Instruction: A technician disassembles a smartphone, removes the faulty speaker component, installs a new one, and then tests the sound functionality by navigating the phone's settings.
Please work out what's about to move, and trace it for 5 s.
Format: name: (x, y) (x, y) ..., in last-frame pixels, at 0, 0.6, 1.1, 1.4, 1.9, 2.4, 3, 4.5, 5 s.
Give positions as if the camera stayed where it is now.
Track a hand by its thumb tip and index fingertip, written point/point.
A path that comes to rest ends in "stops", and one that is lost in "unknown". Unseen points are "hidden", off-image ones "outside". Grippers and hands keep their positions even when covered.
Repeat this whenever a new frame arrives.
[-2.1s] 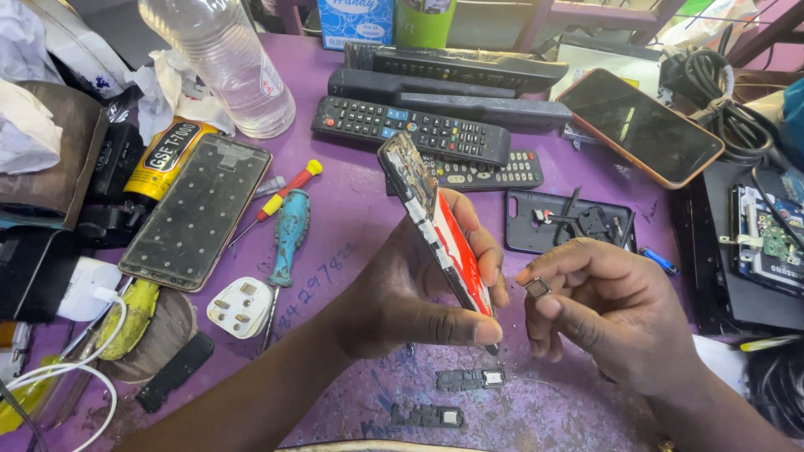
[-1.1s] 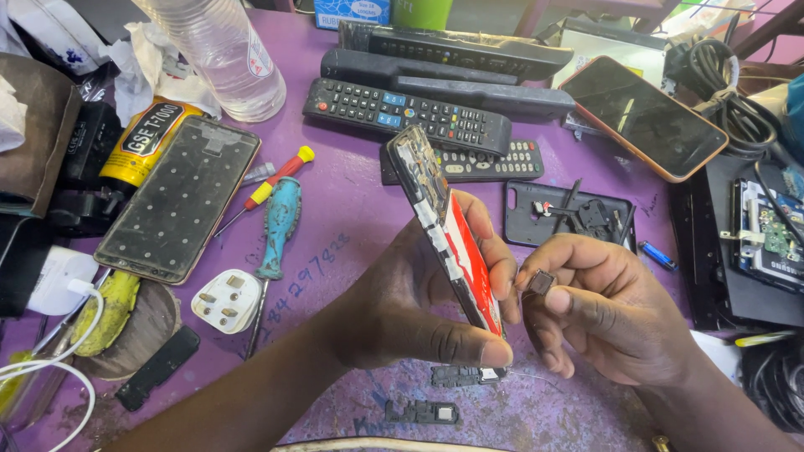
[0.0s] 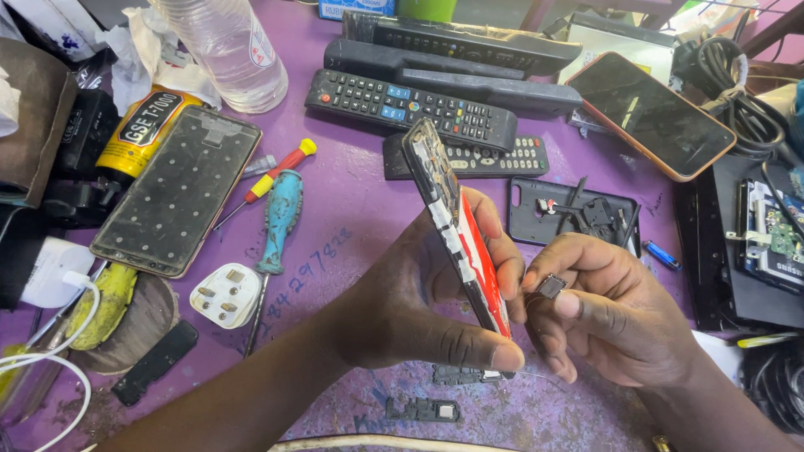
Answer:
opened smartphone with red battery: (459, 231) (451, 224) (453, 224) (453, 224) (444, 213) (446, 212) (454, 208) (458, 209) (472, 220)
small rectangular phone speaker: (550, 286) (542, 280) (545, 274) (544, 274) (544, 276) (539, 269) (530, 270) (535, 280) (535, 278)
left hand: (513, 363)/(494, 279) (506, 348)/(486, 258) (510, 347)/(490, 261) (510, 347)/(481, 250) (504, 333)/(476, 228) (504, 336)/(484, 223) (510, 319)/(486, 219) (514, 315)/(485, 220) (515, 331)/(494, 230)
right hand: (562, 300)/(533, 288) (552, 299)/(533, 279) (545, 291)/(536, 271) (545, 295)/(538, 267) (554, 294)/(533, 279) (550, 283)/(525, 277) (541, 276)/(504, 264) (540, 292)/(539, 264) (539, 294)/(522, 271)

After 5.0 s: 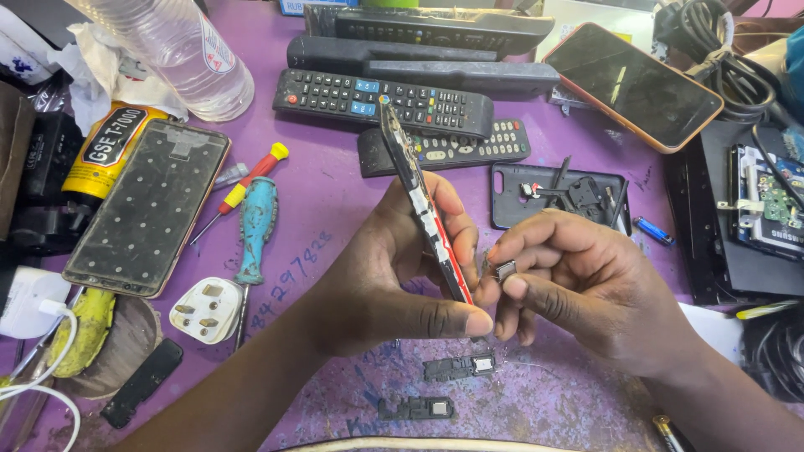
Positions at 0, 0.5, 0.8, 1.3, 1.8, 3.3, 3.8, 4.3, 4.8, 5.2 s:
opened smartphone with red battery: (430, 216) (428, 220) (428, 219) (437, 228) (443, 235) (454, 236) (446, 233) (444, 210) (413, 220) (390, 228)
small rectangular phone speaker: (505, 270) (501, 273) (498, 272) (493, 275) (489, 280) (489, 283) (488, 275) (491, 249) (481, 228) (467, 238)
left hand: (480, 329)/(455, 224) (475, 337)/(458, 230) (475, 338)/(456, 229) (481, 350)/(463, 235) (485, 351)/(465, 245) (489, 354)/(471, 252) (495, 337)/(478, 258) (486, 293)/(469, 207) (439, 265)/(416, 170) (407, 263)/(383, 172)
right hand: (510, 287)/(492, 263) (508, 293)/(501, 263) (503, 299)/(504, 265) (495, 303)/(502, 268) (490, 306)/(501, 274) (489, 298)/(487, 270) (491, 295)/(494, 266) (492, 264)/(488, 240) (484, 245)/(481, 222) (469, 256)/(469, 233)

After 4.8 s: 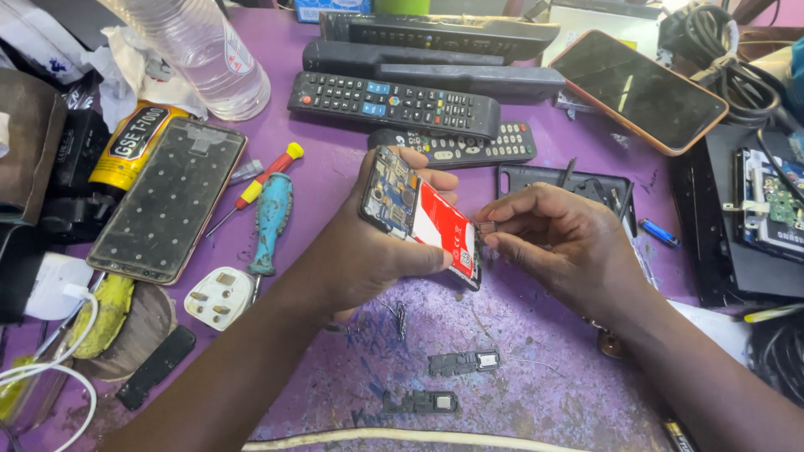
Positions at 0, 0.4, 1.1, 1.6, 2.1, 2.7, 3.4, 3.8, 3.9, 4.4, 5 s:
opened smartphone with red battery: (422, 217) (405, 225) (399, 240) (402, 248) (449, 273) stops
small rectangular phone speaker: (486, 229) (472, 238) (463, 247) (464, 247) (465, 245) (475, 242) (465, 250) (466, 250) (466, 250) (469, 251) (474, 247)
left hand: (446, 262)/(426, 173) (416, 259)/(394, 175) (393, 284)/(364, 191) (399, 291)/(357, 237) (439, 243)/(454, 245) (442, 251)/(454, 243) (437, 262)/(448, 260) (438, 256)/(450, 252) (435, 254)/(452, 249) (458, 254)/(459, 250) (461, 245)/(464, 248)
right hand: (489, 245)/(486, 223) (475, 255)/(475, 234) (469, 263)/(472, 245) (469, 258)/(470, 243) (469, 256)/(470, 237) (473, 249)/(474, 235) (475, 260)/(465, 249) (478, 252)/(470, 247) (477, 252)/(470, 247) (476, 251)/(472, 247) (479, 259)/(480, 255)

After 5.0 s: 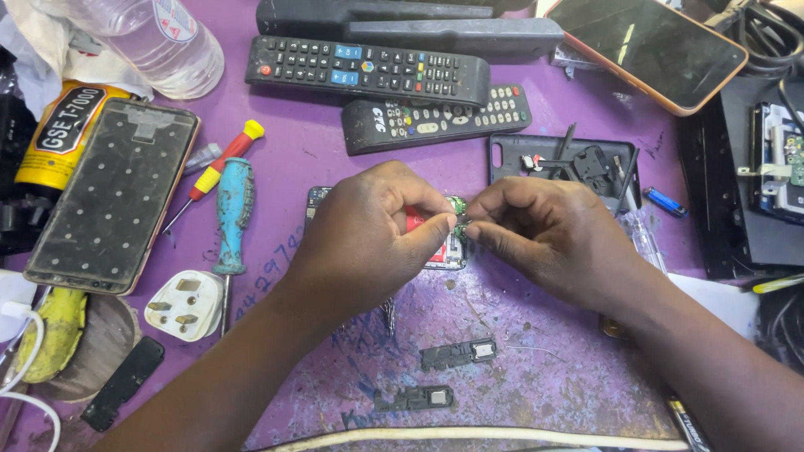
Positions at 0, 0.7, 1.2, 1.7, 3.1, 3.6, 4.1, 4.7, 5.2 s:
left hand: (447, 220)/(451, 223) (444, 229)/(450, 230) (453, 242)/(449, 240) (447, 228)/(451, 237) (452, 217)/(457, 220) (456, 214)/(463, 226) (451, 214)/(458, 225) (448, 215)/(450, 231) (448, 220)/(451, 232)

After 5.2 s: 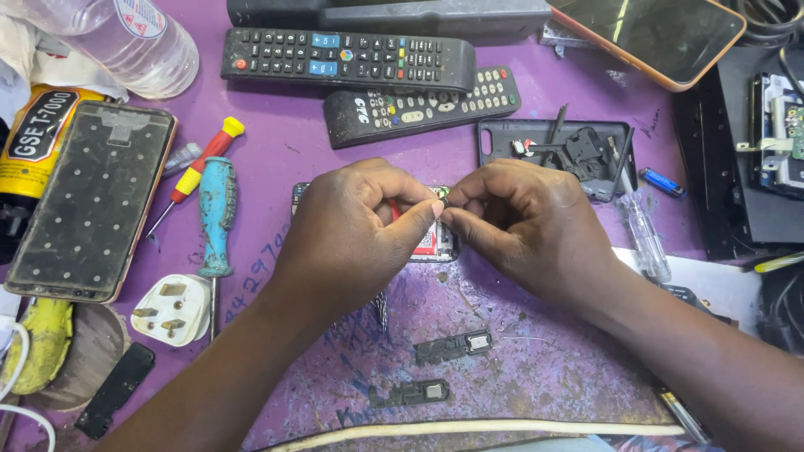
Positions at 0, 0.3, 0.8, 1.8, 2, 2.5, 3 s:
right hand: (443, 220)/(451, 212) (454, 214)/(452, 215) (454, 213)/(458, 210) (636, 240)/(668, 183) (632, 262)/(661, 229) (539, 348)/(550, 344) (551, 347)/(541, 319)

